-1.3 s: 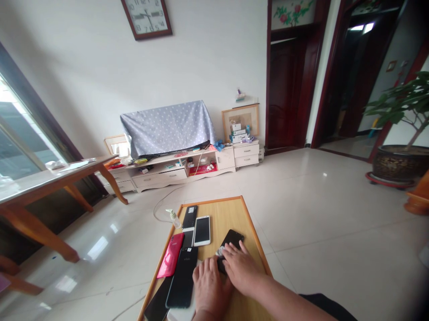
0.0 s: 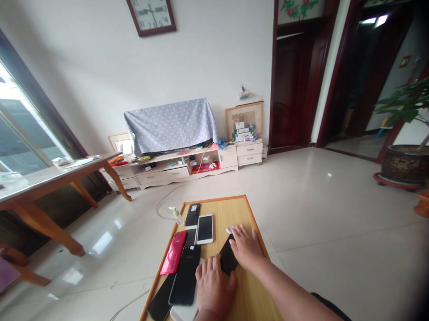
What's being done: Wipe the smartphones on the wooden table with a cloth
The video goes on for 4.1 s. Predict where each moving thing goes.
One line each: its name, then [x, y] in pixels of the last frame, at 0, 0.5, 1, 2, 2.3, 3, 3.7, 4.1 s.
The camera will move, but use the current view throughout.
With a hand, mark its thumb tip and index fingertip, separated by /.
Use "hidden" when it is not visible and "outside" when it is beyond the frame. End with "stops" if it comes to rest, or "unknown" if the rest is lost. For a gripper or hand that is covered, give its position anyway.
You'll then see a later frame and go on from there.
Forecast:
small white wiping cloth: [230, 230] [226, 234] [226, 238] [235, 234] [224, 261] [235, 247] [240, 240] [240, 242]
right hand: [232, 239]/[231, 229] [229, 243]/[226, 233] [230, 247]/[226, 237] [239, 244]/[235, 235] [229, 269]/[221, 259] [240, 253]/[235, 249] [245, 250]/[240, 241] [245, 254]/[239, 244]

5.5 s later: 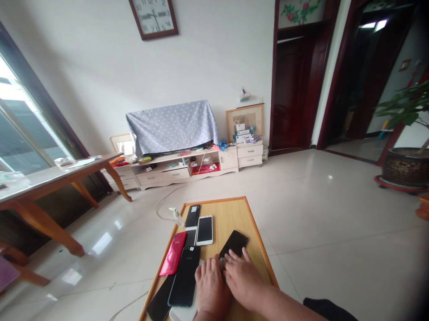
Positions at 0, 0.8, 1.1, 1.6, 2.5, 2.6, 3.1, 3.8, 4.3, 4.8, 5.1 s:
small white wiping cloth: [223, 262] [225, 245] [222, 248] [229, 230] [223, 262] [225, 260] [231, 260] [240, 245] [244, 246] [248, 239] [250, 241]
left hand: [222, 274]/[218, 257] [228, 275]/[219, 257] [227, 274]/[219, 256] [227, 276]/[218, 256] [221, 275]/[215, 254] [225, 274]/[216, 254] [230, 273]/[219, 255] [231, 274]/[224, 259] [237, 274]/[227, 262] [230, 262]/[231, 267] [223, 255]/[226, 259]
right hand: [227, 270]/[219, 261] [231, 251]/[225, 247] [227, 255]/[222, 248] [235, 239]/[231, 230] [226, 274]/[217, 260] [231, 270]/[223, 261] [236, 270]/[229, 264] [245, 256]/[241, 255] [251, 252]/[249, 252] [257, 245]/[252, 241] [259, 246]/[257, 248]

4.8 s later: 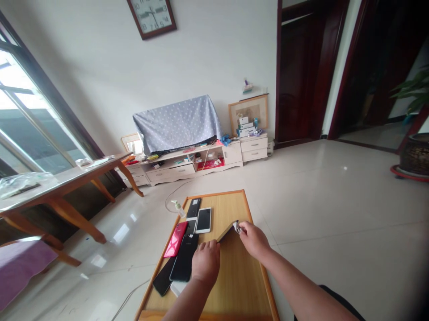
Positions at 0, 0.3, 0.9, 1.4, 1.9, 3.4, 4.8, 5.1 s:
blue-purple smartphone with black screen: [227, 232] [225, 237] [228, 239] [228, 242] [224, 242] [218, 244] [221, 241] [219, 244]
small white wiping cloth: [237, 226] [238, 229] [240, 226] [234, 230] [229, 235] [226, 232] [210, 244] [219, 231]
left hand: [217, 245]/[219, 250] [211, 239]/[215, 243] [228, 255]/[217, 239] [227, 257]/[219, 242] [221, 259]/[215, 246] [217, 262]/[210, 245] stops
right hand: [244, 232]/[240, 229] [246, 233]/[243, 234] [247, 231]/[245, 232] [243, 231]/[237, 229] [233, 235]/[232, 237] [229, 234]/[229, 238] [214, 241]/[215, 246] [222, 230]/[223, 235]

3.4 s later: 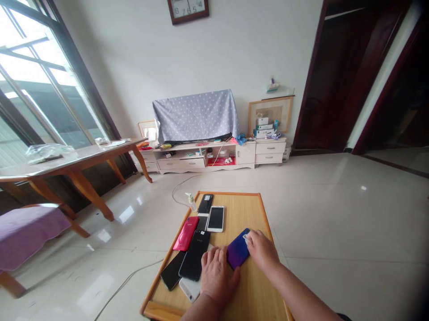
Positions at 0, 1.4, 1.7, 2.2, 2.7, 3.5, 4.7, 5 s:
small white wiping cloth: [246, 237] [228, 247] [239, 234] [229, 245] [234, 250] [258, 236] [230, 259] [237, 240]
right hand: [250, 240]/[249, 243] [233, 244]/[234, 249] [242, 234]/[243, 240] [234, 243]/[235, 248] [240, 251]/[241, 254] [261, 239]/[262, 243] [236, 257]/[237, 260] [240, 241]/[241, 246]

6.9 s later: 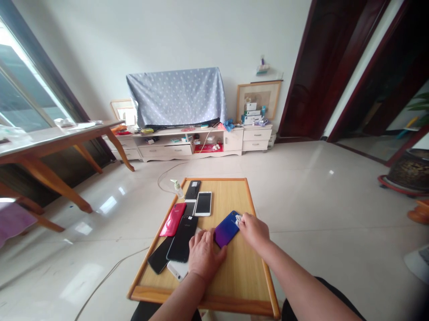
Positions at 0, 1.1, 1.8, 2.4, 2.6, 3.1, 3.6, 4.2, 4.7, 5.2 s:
small white wiping cloth: [239, 219] [224, 226] [215, 222] [232, 220] [235, 221] [237, 226] [232, 225] [216, 240] [214, 235] [216, 230]
right hand: [241, 222]/[243, 226] [228, 227]/[230, 230] [220, 222]/[222, 227] [236, 222]/[238, 226] [239, 224]/[241, 227] [240, 227]/[242, 230] [237, 228]/[239, 231] [220, 239]/[222, 242] [217, 232]/[220, 237] [220, 229]/[222, 231]

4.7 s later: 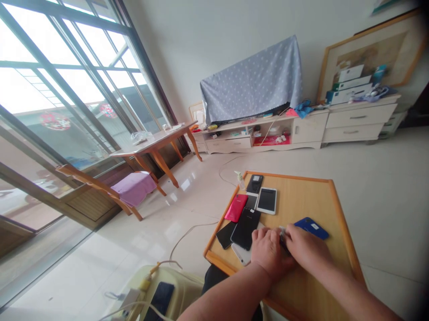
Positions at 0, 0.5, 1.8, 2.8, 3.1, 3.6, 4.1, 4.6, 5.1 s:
blue-purple smartphone with black screen: [304, 232] [310, 232] [309, 237] [307, 236] [311, 234] stops
small white wiping cloth: [283, 234] [286, 229] [323, 238] [306, 219] [290, 231] [306, 237] [309, 242] [307, 239] [302, 233]
left hand: [300, 259]/[285, 234] [302, 260]/[287, 231] [304, 256]/[293, 235] [302, 255]/[293, 233] [301, 254]/[290, 229] [302, 254]/[293, 232] stops
right hand: [288, 232]/[291, 238] [292, 229]/[294, 233] [329, 242]/[331, 244] [310, 220]/[307, 222] [297, 229]/[296, 232] [316, 241]/[314, 241] [321, 247]/[319, 244] [318, 244]/[316, 243] [311, 236]/[310, 236]

